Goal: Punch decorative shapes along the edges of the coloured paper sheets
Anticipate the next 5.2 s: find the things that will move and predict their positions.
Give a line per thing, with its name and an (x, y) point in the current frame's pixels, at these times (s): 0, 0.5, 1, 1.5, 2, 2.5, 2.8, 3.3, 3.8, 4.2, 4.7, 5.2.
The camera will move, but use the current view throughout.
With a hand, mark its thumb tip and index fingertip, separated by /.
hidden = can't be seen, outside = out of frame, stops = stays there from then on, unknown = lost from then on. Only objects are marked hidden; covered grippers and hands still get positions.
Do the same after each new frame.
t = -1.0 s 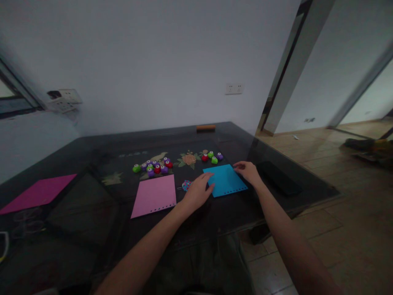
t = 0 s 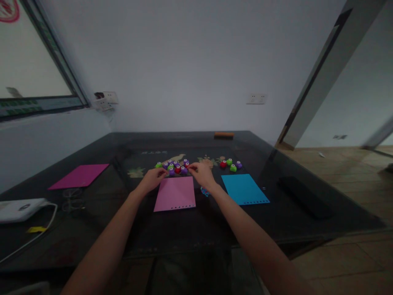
light pink paper sheet: (176, 193) (176, 193) (176, 193) (176, 192) (176, 192) (175, 191) (176, 182) (178, 172) (182, 163) stops
left hand: (167, 174)/(169, 174) (171, 186)/(170, 176) (170, 189)/(171, 177) (170, 189)/(171, 176) (171, 189)/(172, 177) (168, 179)/(166, 179) (166, 172)/(164, 171) (166, 167)/(166, 162) (176, 175)/(175, 181) (178, 177)/(176, 181) (181, 181)/(180, 181) (180, 181)/(179, 182)
right hand: (190, 169)/(187, 168) (186, 185)/(188, 176) (183, 189)/(188, 177) (184, 189)/(187, 174) (183, 190)/(186, 175) (189, 176)/(189, 176) (186, 174)/(187, 174) (188, 171)/(187, 171) (193, 163)/(192, 162) (194, 162)/(193, 162) stops

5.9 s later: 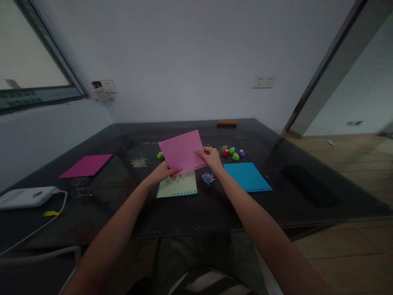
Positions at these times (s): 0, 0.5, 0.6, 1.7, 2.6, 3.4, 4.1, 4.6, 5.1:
light pink paper sheet: (183, 152) (179, 149) (179, 149) (180, 148) (169, 142) (148, 138) (137, 136) (135, 136) (146, 137)
left hand: (182, 169)/(179, 173) (179, 167)/(177, 171) (179, 167)/(177, 171) (179, 168)/(176, 172) (172, 160)/(171, 164) (160, 153)/(161, 154) (153, 150)/(154, 152) (152, 150)/(154, 151) (160, 152)/(162, 155)
right hand: (196, 151)/(195, 153) (196, 153)/(196, 155) (196, 153)/(196, 154) (197, 152)/(198, 154) (199, 149)/(197, 154) (187, 152)/(187, 156) (193, 150)/(193, 152) (196, 154)/(195, 155) (190, 152)/(190, 149)

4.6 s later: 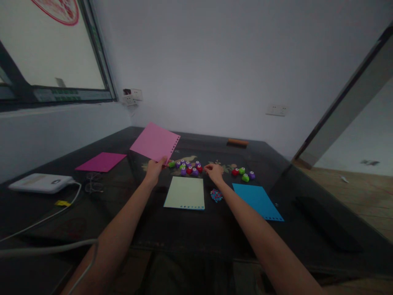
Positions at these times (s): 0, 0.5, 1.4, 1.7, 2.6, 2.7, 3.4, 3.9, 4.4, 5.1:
light pink paper sheet: (155, 143) (165, 145) (186, 154) (195, 155) (208, 159) (207, 160) (208, 159) (211, 160) stops
small purple craft punch: (198, 165) (198, 165) (208, 163) (220, 174) (224, 185) stops
left hand: (168, 157)/(168, 159) (175, 161)/(175, 164) (192, 173)/(192, 174) (200, 175)/(200, 177) (213, 181)/(213, 186) (212, 181)/(212, 185) (211, 181)/(210, 184) (213, 183)/(209, 187) stops
right hand: (206, 168)/(205, 169) (200, 165)/(200, 162) (206, 164)/(207, 163) (216, 177)/(216, 172) (220, 185)/(219, 181) stops

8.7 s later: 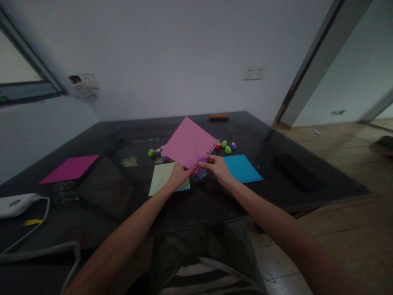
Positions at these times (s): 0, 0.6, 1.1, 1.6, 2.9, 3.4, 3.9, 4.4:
light pink paper sheet: (189, 143) (188, 142) (186, 142) (183, 142) stops
small purple craft punch: (202, 161) (200, 161) (200, 160) (201, 159) (212, 156) (207, 157) (206, 158) (209, 152)
left hand: (197, 166)/(195, 168) (193, 162)/(192, 161) (194, 162)/(192, 158) (191, 160)/(189, 158) (190, 160)/(187, 156) (190, 161)/(188, 160) (188, 159)/(189, 162) (188, 159)/(188, 165)
right hand: (199, 164)/(199, 158) (197, 165)/(198, 158) (197, 165)/(197, 158) (199, 162)/(197, 157) (214, 149)/(205, 160) (210, 151)/(203, 155) (202, 162)/(201, 155) (206, 153)/(205, 152)

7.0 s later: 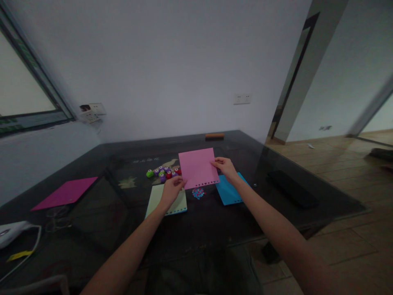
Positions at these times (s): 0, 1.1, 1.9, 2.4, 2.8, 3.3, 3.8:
light pink paper sheet: (198, 168) (226, 174) (236, 183) (235, 186) stops
left hand: (188, 181)/(187, 183) (210, 176)/(211, 174) (219, 190)/(223, 185) (223, 197)/(224, 189) stops
right hand: (211, 163)/(211, 162) (234, 168)/(234, 165) (243, 176)/(242, 171) (242, 178)/(241, 173) (243, 179)/(241, 173) (245, 175)/(244, 173) (245, 176)/(243, 173)

